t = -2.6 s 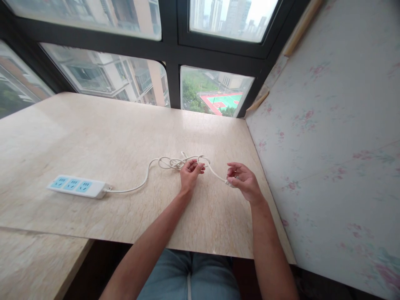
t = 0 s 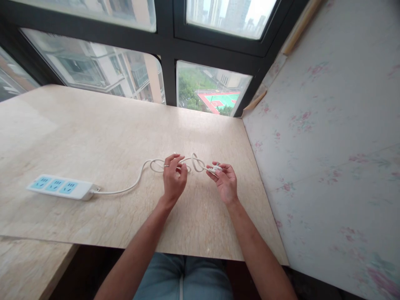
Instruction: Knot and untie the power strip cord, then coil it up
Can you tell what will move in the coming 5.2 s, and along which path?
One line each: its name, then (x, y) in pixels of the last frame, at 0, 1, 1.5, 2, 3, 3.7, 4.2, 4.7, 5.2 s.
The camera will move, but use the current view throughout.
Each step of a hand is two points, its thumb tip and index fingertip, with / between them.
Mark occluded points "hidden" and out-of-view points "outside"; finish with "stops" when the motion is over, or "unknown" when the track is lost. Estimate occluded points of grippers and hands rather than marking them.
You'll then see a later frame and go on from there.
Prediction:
white power strip with cord: (189, 163) (189, 167) (187, 175) (189, 176) (196, 172) (188, 168) (183, 172) stops
left hand: (184, 164)/(187, 159) (193, 168)/(196, 171) (197, 176)/(195, 178) (189, 172)/(196, 169) (199, 159)/(196, 165) (171, 145)/(174, 151) (208, 208)/(213, 212) (228, 200)/(225, 201) (220, 196)/(233, 188)
right hand: (217, 171)/(221, 168) (203, 179)/(211, 174) (197, 188)/(200, 176) (201, 181)/(212, 178) (212, 179)/(208, 172) (211, 177)/(211, 171) (220, 168)/(222, 164) (228, 168)/(224, 161) (220, 175)/(219, 166)

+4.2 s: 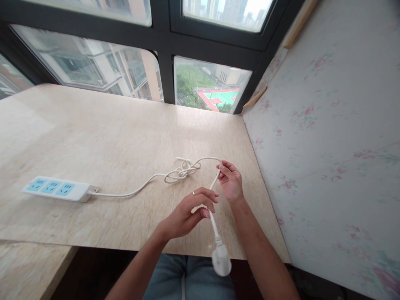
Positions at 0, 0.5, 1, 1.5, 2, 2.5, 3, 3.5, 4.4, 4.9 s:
white power strip with cord: (182, 172) (183, 172) (184, 171) (184, 170) (166, 166) (159, 163) (164, 163) (191, 168) (198, 166) (198, 167)
left hand: (209, 208)/(213, 212) (229, 199)/(226, 200) (220, 195)/(234, 186) (176, 184)/(175, 171) (134, 172)/(139, 169) (118, 167)/(124, 164) (148, 172)/(154, 156) (186, 179)/(188, 168) (182, 170)/(183, 168) (185, 169)/(183, 167)
right hand: (220, 166)/(222, 162) (229, 166)/(224, 159) (221, 173)/(219, 165) (226, 174)/(221, 171) (240, 165)/(237, 162) (243, 163)/(240, 160) (235, 165)/(228, 163) (205, 172)/(203, 166) (209, 166)/(210, 168) (196, 177)/(194, 176)

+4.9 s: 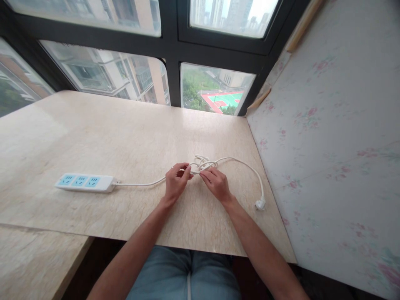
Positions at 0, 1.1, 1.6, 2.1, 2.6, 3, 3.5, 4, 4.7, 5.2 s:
left hand: (191, 167)/(189, 166) (183, 165)/(179, 162) (204, 188)/(204, 181) (183, 190)/(186, 197) (173, 190)/(169, 200) (209, 181)/(204, 184) (195, 201)/(195, 206) (201, 196)/(198, 197) (209, 179)/(206, 184) (200, 188)/(199, 195)
right hand: (201, 176)/(199, 175) (209, 172)/(207, 173) (208, 173)/(206, 173) (209, 172)/(208, 171) (210, 171)/(209, 171) (210, 171)/(209, 171) (210, 170)/(209, 170) (210, 171)/(208, 171) (212, 168)/(210, 168) (213, 169)/(212, 168)

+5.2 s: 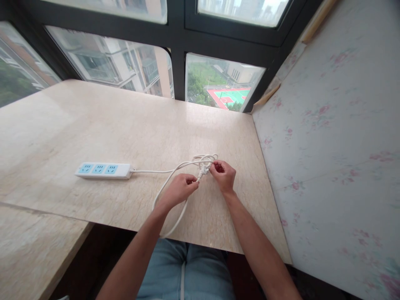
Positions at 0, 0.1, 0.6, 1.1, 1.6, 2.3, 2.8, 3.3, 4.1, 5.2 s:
white power strip with cord: (204, 162) (206, 160) (205, 160) (204, 160) (204, 160) (204, 160) (202, 162) (171, 189) (199, 165) (184, 166)
left hand: (199, 183)/(197, 190) (198, 187)/(199, 192) (174, 200)/(180, 199) (16, 42)/(13, 30) (128, 123)/(129, 124) (165, 146)/(165, 140) (181, 162)/(186, 161) (173, 163)/(176, 164) (161, 147)/(162, 143) (141, 153)/(142, 153)
right hand: (213, 165)/(212, 164) (214, 163)/(213, 163) (214, 163)/(214, 163) (212, 165)/(213, 166) (212, 166)/(212, 166) (211, 165)/(212, 166) (218, 166)/(219, 156) (195, 185)/(181, 171) (214, 165)/(217, 156) (228, 165)/(230, 159)

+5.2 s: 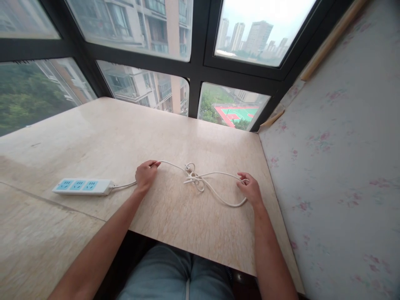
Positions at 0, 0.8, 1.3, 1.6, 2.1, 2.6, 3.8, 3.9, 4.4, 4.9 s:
white power strip with cord: (194, 178) (194, 173) (192, 172) (194, 171) (194, 174) (190, 167) (195, 165) (195, 166) (202, 163) (201, 165)
left hand: (158, 162)/(158, 163) (155, 163)/(154, 164) (152, 162)/(153, 162) (152, 166)/(153, 161) (182, 178)/(192, 167) (185, 170)/(186, 170) (187, 164)/(188, 165) (186, 165)/(188, 165) (181, 161)/(179, 156) (190, 168)/(196, 165)
right hand: (236, 180)/(238, 175) (262, 175)/(267, 174) (262, 174)/(266, 174) (246, 180)/(248, 170) (217, 184)/(212, 180) (238, 176)/(234, 177) (192, 171)/(198, 167) (195, 171)/(199, 167) (204, 168)/(205, 169) (201, 169)/(202, 170)

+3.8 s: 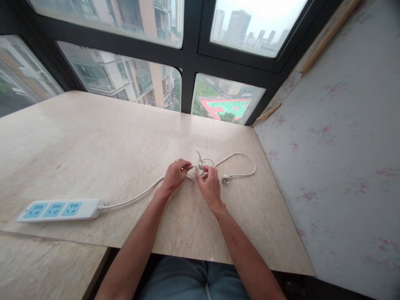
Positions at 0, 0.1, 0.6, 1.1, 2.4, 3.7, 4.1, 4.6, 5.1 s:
white power strip with cord: (200, 167) (201, 167) (208, 164) (207, 165) stops
left hand: (192, 166)/(192, 167) (191, 167)/(192, 167) (185, 163)/(183, 158) (196, 170)/(201, 167) (181, 159)/(185, 159) (189, 167)/(192, 168) (174, 156)/(174, 155) (175, 157)/(176, 156) (201, 175)/(201, 172)
right hand: (198, 173)/(203, 168) (201, 173)/(204, 168) (210, 169)/(210, 169) (207, 169)/(207, 170) stops

